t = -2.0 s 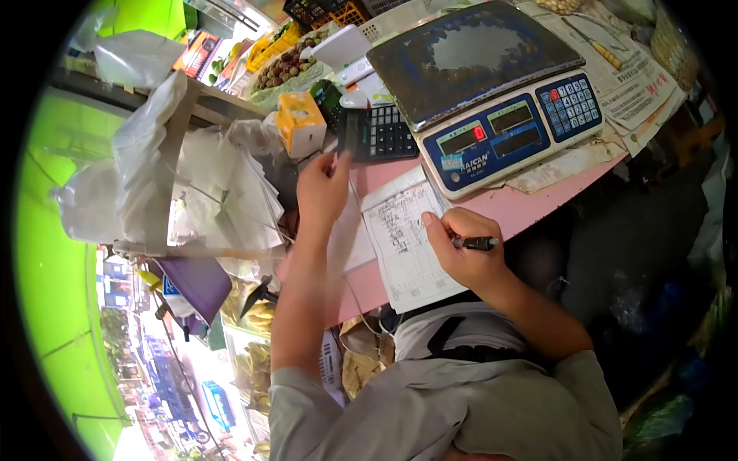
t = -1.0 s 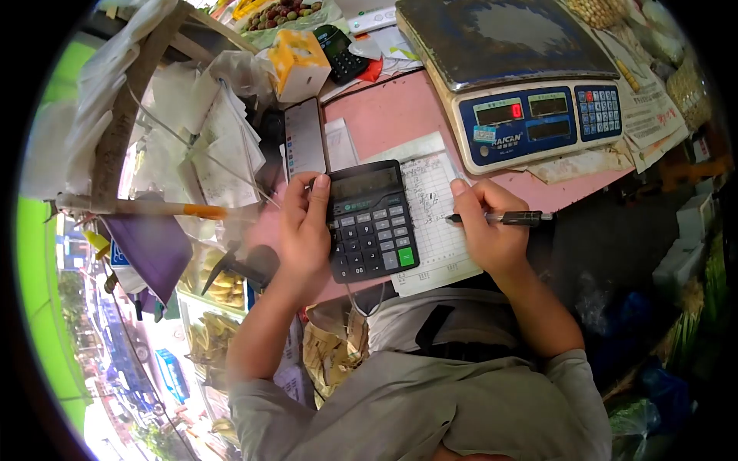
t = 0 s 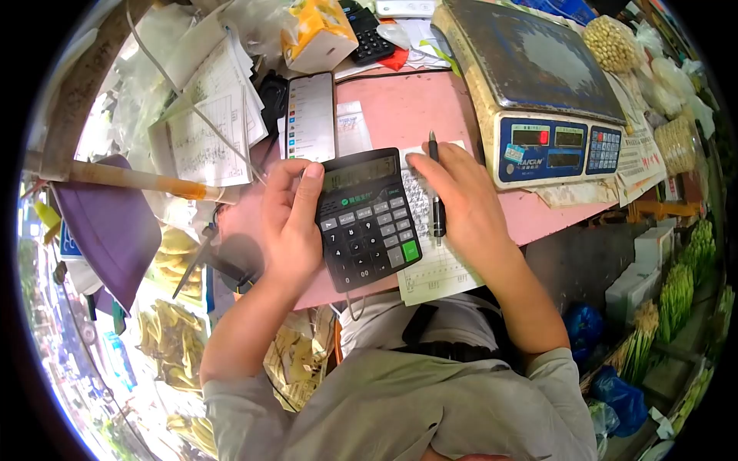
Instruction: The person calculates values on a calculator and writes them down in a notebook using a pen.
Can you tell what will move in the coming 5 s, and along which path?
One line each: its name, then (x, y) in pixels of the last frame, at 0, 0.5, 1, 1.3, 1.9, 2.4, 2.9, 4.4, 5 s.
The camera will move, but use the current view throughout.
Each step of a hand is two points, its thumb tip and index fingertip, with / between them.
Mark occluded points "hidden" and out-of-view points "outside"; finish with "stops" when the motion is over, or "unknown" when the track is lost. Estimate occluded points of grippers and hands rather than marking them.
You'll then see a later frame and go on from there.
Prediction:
black calculator with green key: (367, 219) (365, 213) (358, 206) (356, 204) (364, 212) (371, 223) (374, 232) (371, 234) (384, 226)
black pen: (436, 190) (447, 209) (430, 184) (439, 175) (430, 174) (508, 233) (524, 211) (517, 213) (515, 213)
ruled paper notebook: (432, 228) (435, 242) (434, 238) (429, 229) (437, 240) stops
left hand: (313, 168)/(317, 173) (298, 167)/(310, 171) (286, 163)/(300, 167) (278, 166)/(295, 168) (292, 167)/(304, 170) (314, 169)/(322, 174) (311, 185)/(331, 205) (308, 191)/(324, 203) (329, 181)/(336, 207)
right hand: (436, 189)/(420, 158) (444, 202)/(434, 182) (436, 181)/(420, 156) (438, 171)/(424, 145) (430, 177)/(419, 150) (488, 207)/(461, 206) (486, 182)/(474, 215) (481, 174)/(482, 206) (471, 180)/(481, 207)

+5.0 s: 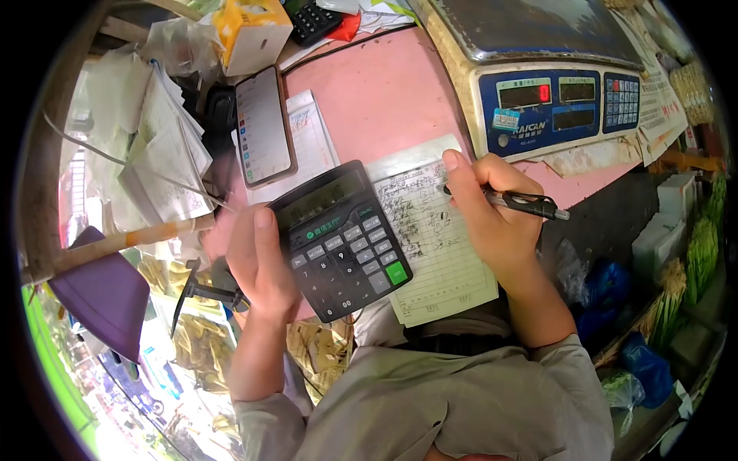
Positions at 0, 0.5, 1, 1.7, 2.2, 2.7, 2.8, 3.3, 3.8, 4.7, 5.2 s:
black calculator with green key: (344, 241) (344, 243) (343, 242) (342, 243) (342, 243) (342, 243) (342, 242) (344, 243) (369, 231) (350, 236) (353, 234)
black pen: (512, 201) (511, 198) (512, 199) (511, 200) (511, 198) (510, 198) (510, 198) (519, 213) (429, 261) (396, 358) (447, 286)
left hand: (265, 207)/(290, 225) (265, 207)/(295, 221) (263, 204)/(287, 229) (259, 208)/(283, 230) (259, 207)/(284, 233) (255, 209)/(281, 233) (261, 214)/(286, 209) (261, 210)/(286, 214) (294, 176)/(311, 194) (277, 183)/(312, 204) (281, 183)/(310, 204)
right hand: (447, 164)/(467, 196) (446, 165)/(472, 197) (446, 165)/(470, 197) (449, 167)/(473, 198) (448, 166)/(472, 197) (449, 166)/(472, 196) (449, 166)/(472, 196) (463, 172)/(470, 206) (412, 239)/(410, 210) (373, 324)/(351, 298) (409, 254)/(420, 216)

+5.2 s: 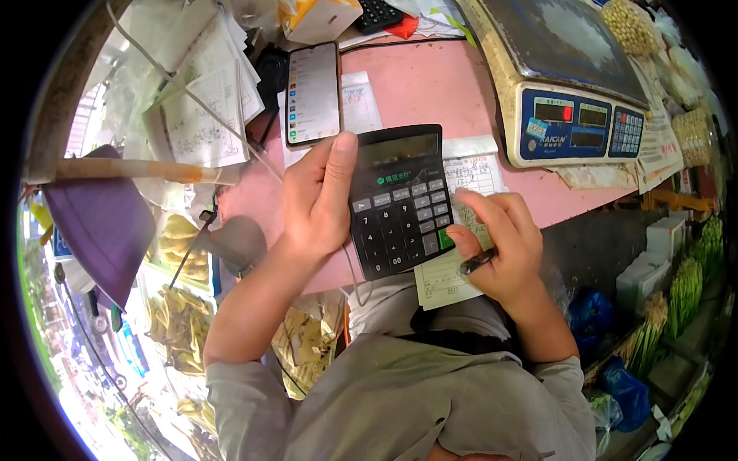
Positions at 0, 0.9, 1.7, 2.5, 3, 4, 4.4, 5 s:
black pen: (480, 260) (474, 282) (453, 236) (402, 316) (449, 287) (468, 289) (552, 201) (544, 195)
left hand: (344, 138)/(358, 170) (345, 135)/(371, 158) (339, 137)/(359, 166) (334, 135)/(363, 159) (342, 133)/(372, 153) (337, 136)/(356, 166) (336, 134)/(365, 152) (340, 135)/(376, 152)
right hand: (446, 229)/(465, 193) (442, 260)/(461, 220) (428, 227)/(441, 176) (394, 292)/(386, 256) (429, 254)/(431, 223) (456, 256)/(457, 233) (621, 196)/(553, 175) (499, 153)/(510, 187)

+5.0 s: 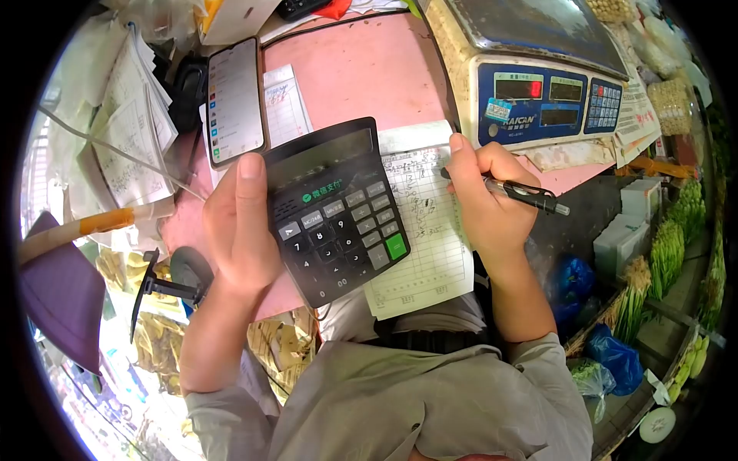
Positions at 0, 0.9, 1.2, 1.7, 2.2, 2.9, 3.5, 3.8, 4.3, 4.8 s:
black calculator with green key: (336, 212) (316, 218) (318, 219) (318, 217) (322, 219) (324, 212) (318, 220) (307, 220) (314, 218) (314, 215)
black pen: (511, 190) (522, 189) (530, 194) (508, 186) (506, 186) (516, 309) outside (514, 349) (504, 179) (503, 177)
left hand: (247, 160)/(301, 164) (225, 156)/(282, 166) (231, 158)/(285, 166) (229, 154)/(286, 165) (232, 156)/(287, 166) (258, 179)/(259, 144) (245, 153)/(281, 181) (237, 151)/(274, 182) (230, 149)/(282, 158) (232, 146)/(282, 162)
right hand: (452, 144)/(468, 183) (468, 144)/(477, 183) (481, 142)/(483, 184) (447, 141)/(462, 188) (442, 148)/(461, 190) outside outside (429, 388)/(461, 378) (436, 143)/(452, 185) (435, 145)/(455, 184)

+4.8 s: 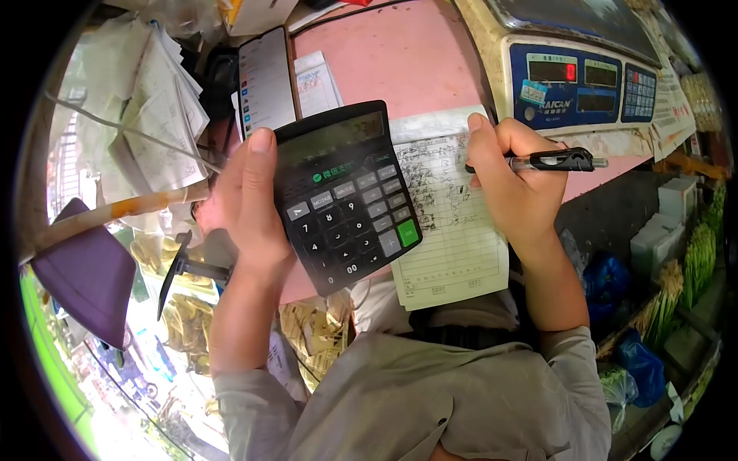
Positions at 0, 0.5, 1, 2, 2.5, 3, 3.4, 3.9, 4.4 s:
black calculator with green key: (345, 197) (352, 200) (363, 199) (361, 199) (363, 203) (364, 204) (365, 204) (358, 207) (357, 206)
black pen: (540, 163) (554, 194) (540, 184) (543, 177) (539, 181) (543, 174) (542, 179) (501, 318) (421, 322)
left hand: (260, 128)/(313, 144) (264, 139)/(310, 154) (281, 144)/(311, 162) (281, 137)/(319, 157) (280, 140)/(320, 159) (281, 144)/(317, 159) (282, 144)/(318, 167) (286, 144)/(303, 183) (288, 141)/(306, 179)
right hand: (469, 127)/(491, 169) (498, 138)/(499, 175) (474, 142)/(494, 173) (483, 135)/(495, 171) (475, 143)/(490, 176) (479, 141)/(496, 176) (480, 141)/(497, 178) (433, 245)/(442, 228) (395, 265)/(384, 237)

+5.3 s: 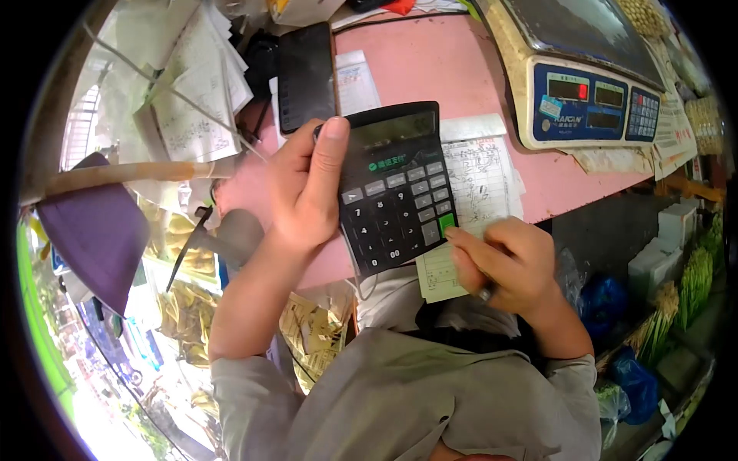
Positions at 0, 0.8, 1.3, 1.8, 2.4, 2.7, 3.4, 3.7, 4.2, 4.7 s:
black pen: (487, 293) (566, 182) (562, 186) (566, 184) (581, 220) (556, 189) (556, 188) (554, 187) (561, 189) (565, 186)
left hand: (337, 123)/(353, 154) (337, 115)/(354, 155) (333, 116)/(350, 157) (321, 112)/(344, 146) (326, 111)/(339, 159) (328, 112)/(339, 158) (329, 113)/(340, 162) (333, 112)/(345, 159) (332, 111)/(352, 154) (323, 115)/(338, 160)
right hand: (460, 258)/(461, 230) (507, 139)/(516, 171) (503, 142)/(517, 173) (510, 142)/(524, 175) (533, 151)/(525, 180) (492, 147)/(508, 181) (491, 151)/(511, 183) (494, 149)/(512, 183) (509, 148)/(524, 184) (514, 146)/(527, 184)

